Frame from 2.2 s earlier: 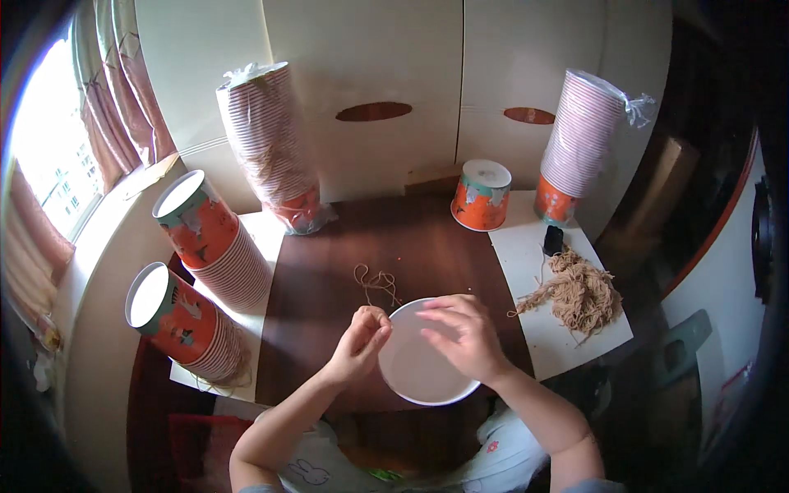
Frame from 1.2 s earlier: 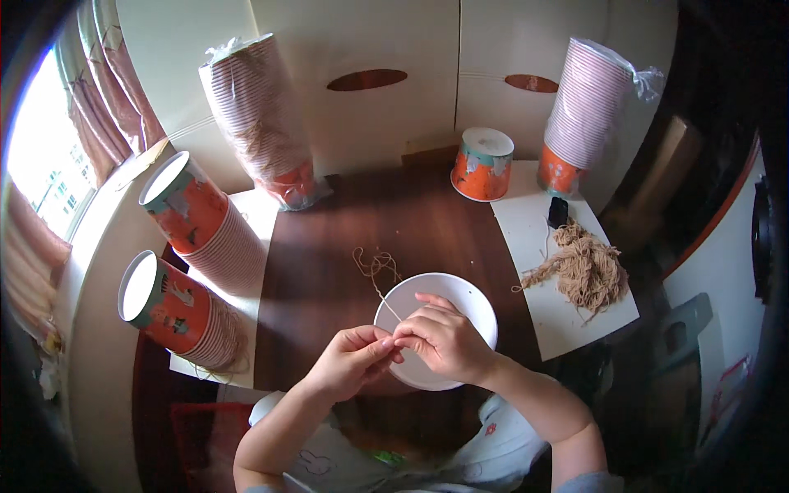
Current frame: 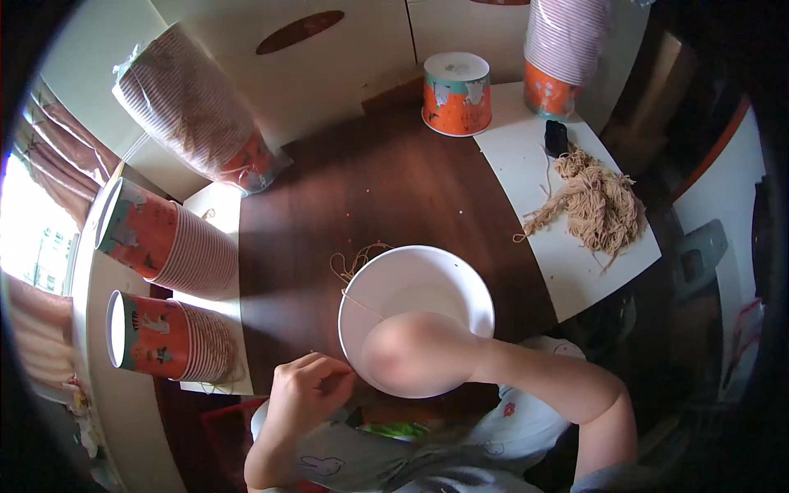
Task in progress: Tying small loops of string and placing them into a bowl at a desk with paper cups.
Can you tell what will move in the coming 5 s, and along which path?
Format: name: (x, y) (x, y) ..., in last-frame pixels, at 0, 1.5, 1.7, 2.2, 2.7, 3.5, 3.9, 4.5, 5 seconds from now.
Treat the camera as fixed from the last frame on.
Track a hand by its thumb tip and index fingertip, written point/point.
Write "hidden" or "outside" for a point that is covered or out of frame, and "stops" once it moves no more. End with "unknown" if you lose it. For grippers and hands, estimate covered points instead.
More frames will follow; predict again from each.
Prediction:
orange paper bucket with white inside: (415, 320) (401, 317) (379, 336) (393, 317) (390, 323) (381, 324) stops
piece of jute twine: (364, 307) (381, 346) (374, 337) (474, 248) (442, 286) (437, 282) (437, 279) (423, 291) (425, 294)
left hand: (347, 376)/(342, 369) (311, 371)/(313, 369) (282, 363)/(283, 367) (295, 362)/(295, 368) (320, 326)/(325, 323) (348, 327)/(347, 321) (347, 328)/(349, 321) (339, 329)/(342, 325) (335, 331)/(330, 331)
right hand: (385, 367)/(387, 362) (400, 346)/(394, 339) (409, 329)/(402, 324) (494, 189)/(499, 194) (461, 237)/(453, 219) (362, 341)/(364, 330) (357, 324)/(360, 313) (360, 367)/(363, 362) (349, 342)/(343, 332)

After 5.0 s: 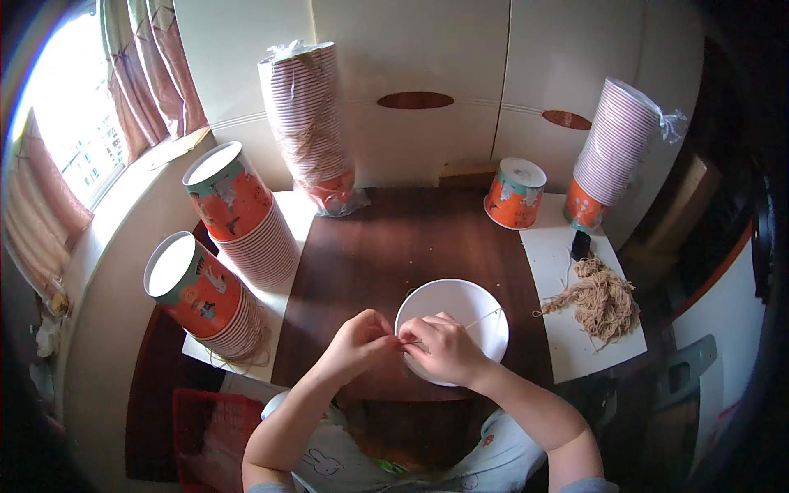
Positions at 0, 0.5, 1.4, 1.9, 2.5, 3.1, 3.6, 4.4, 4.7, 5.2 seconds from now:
left hand: (396, 337)/(389, 337) (389, 362)/(390, 352) (395, 349)/(394, 340) (391, 343)/(395, 345) (389, 343)/(394, 348) (389, 348)/(395, 347) (390, 346)/(389, 347) (393, 344)/(394, 343) (392, 342)/(391, 343) (387, 351)/(392, 334)

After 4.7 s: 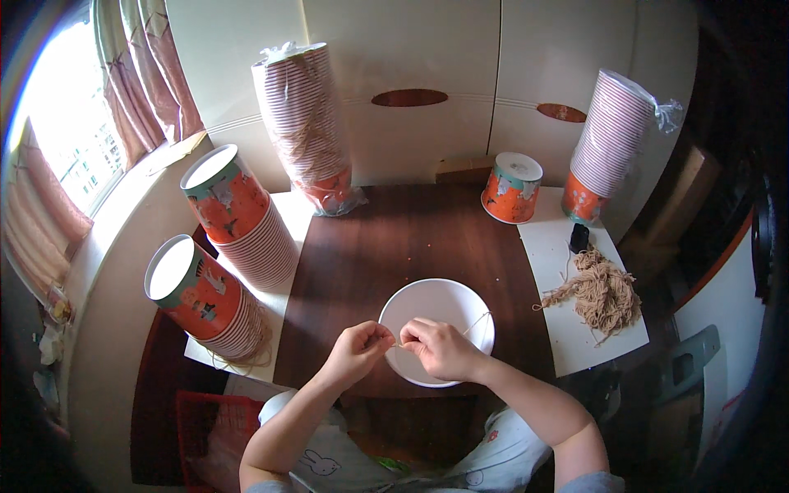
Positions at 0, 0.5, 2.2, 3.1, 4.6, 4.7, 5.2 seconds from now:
orange paper bucket with white inside: (436, 329) (442, 320) (416, 311) (432, 318) (442, 324) stops
piece of jute twine: (471, 327) (478, 328) (476, 288) (455, 288) (438, 306) (442, 302) (452, 301)
left hand: (392, 339)/(391, 340) (386, 348)/(391, 330) (422, 369)/(423, 359) (455, 376)/(448, 358) (416, 356)/(413, 348) (413, 354)/(410, 346) (412, 367)/(408, 360)
right hand: (407, 344)/(410, 341) (401, 338)/(405, 333) (518, 284)/(511, 287) (473, 312)/(464, 318) (416, 356)/(415, 329) (412, 360)/(410, 339) (428, 356)/(423, 354)

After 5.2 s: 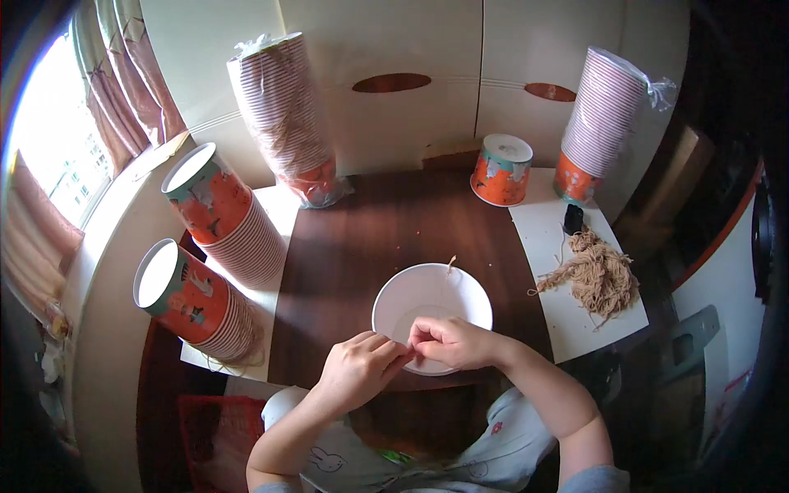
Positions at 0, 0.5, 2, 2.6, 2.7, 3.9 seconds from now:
orange paper bucket with white inside: (433, 317) (431, 324) (447, 334) (440, 319) stops
piece of jute twine: (441, 291) (436, 294) (486, 314) (460, 303) (460, 303) (468, 298)
left hand: (403, 361)/(399, 355) (401, 372)/(395, 361) (388, 370)/(390, 364) (389, 362)/(399, 342) (388, 361)/(399, 341) (395, 377)/(387, 375)
right hand: (419, 349)/(414, 348) (418, 352)/(415, 346) (414, 373)/(416, 368) (423, 364)/(420, 363) (424, 364)/(420, 363) (428, 373)/(417, 346)

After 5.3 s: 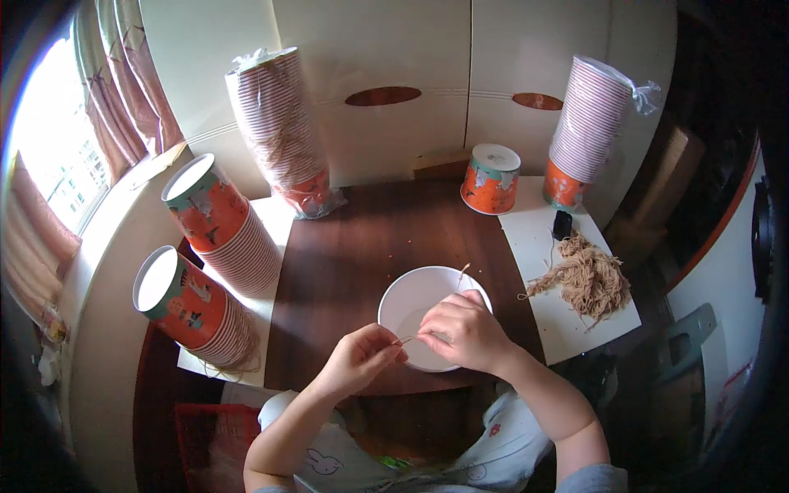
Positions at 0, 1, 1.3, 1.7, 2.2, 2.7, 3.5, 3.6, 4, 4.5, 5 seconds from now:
piece of jute twine: (413, 336) (452, 297) (454, 297) (453, 297) (453, 299) (454, 299) (457, 301) (454, 301) (450, 301) (451, 305) (456, 305)
left hand: (398, 347)/(400, 347) (389, 358)/(384, 345) (399, 370)/(392, 362) (390, 354)/(391, 350) (399, 358)/(398, 348) (397, 354)/(396, 349) (399, 360)/(398, 350) (398, 357)/(397, 349) (397, 355)/(397, 354) (396, 347)/(396, 346) (388, 345)/(388, 345)
right hand: (427, 337)/(430, 334) (407, 354)/(410, 339) (406, 352)/(414, 333) (408, 349)/(415, 330) (408, 350)/(415, 331) (406, 351)/(413, 337) (407, 348)/(413, 343) (411, 346)/(415, 341) stops

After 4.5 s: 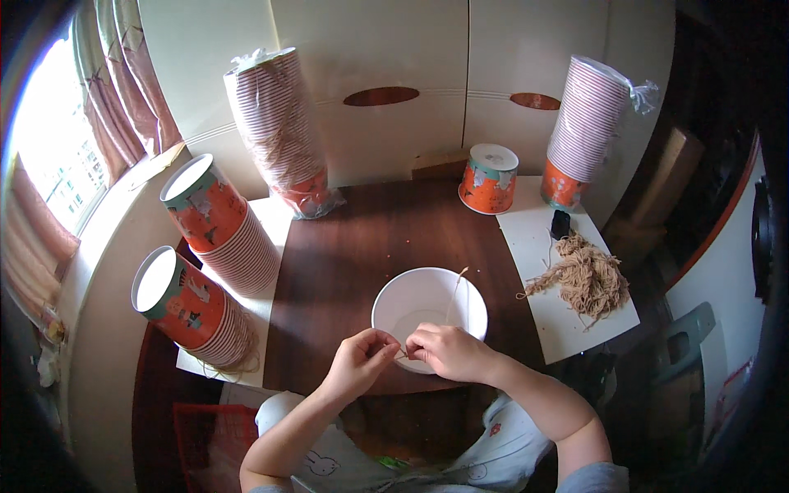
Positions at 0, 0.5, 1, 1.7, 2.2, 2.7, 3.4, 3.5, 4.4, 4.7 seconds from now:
orange paper bucket with white inside: (429, 319) (432, 318) (434, 317) (433, 321) (437, 327) (186, 240) (171, 283) (173, 284) (172, 296) (172, 296)
piece of jute twine: (450, 304) (455, 304) (459, 303) (419, 335) (464, 303) (258, 380) hidden hidden hidden hidden
orange paper bucket with white inside: (488, 179) (488, 179) (488, 179) (488, 179) (488, 179) (488, 179) (488, 179) (488, 179) (493, 177) (448, 214)
left hand: (395, 346)/(395, 346) (387, 344)/(387, 345) (393, 354)/(392, 341) (392, 360)/(392, 353) (396, 326)/(375, 319) (188, 313)/(177, 320) (169, 333)/(167, 331) (168, 340)/(166, 333) (390, 322)/(393, 309) (381, 318)/(380, 313)
right hand: (412, 354)/(412, 350) (412, 351)/(416, 346) (411, 344)/(416, 342) (425, 326)/(428, 333) (423, 359)/(426, 357) (298, 423)/(275, 407) (255, 388)/(241, 374) (264, 391)/(253, 378) (499, 184)/(503, 180) (503, 193)/(499, 197)

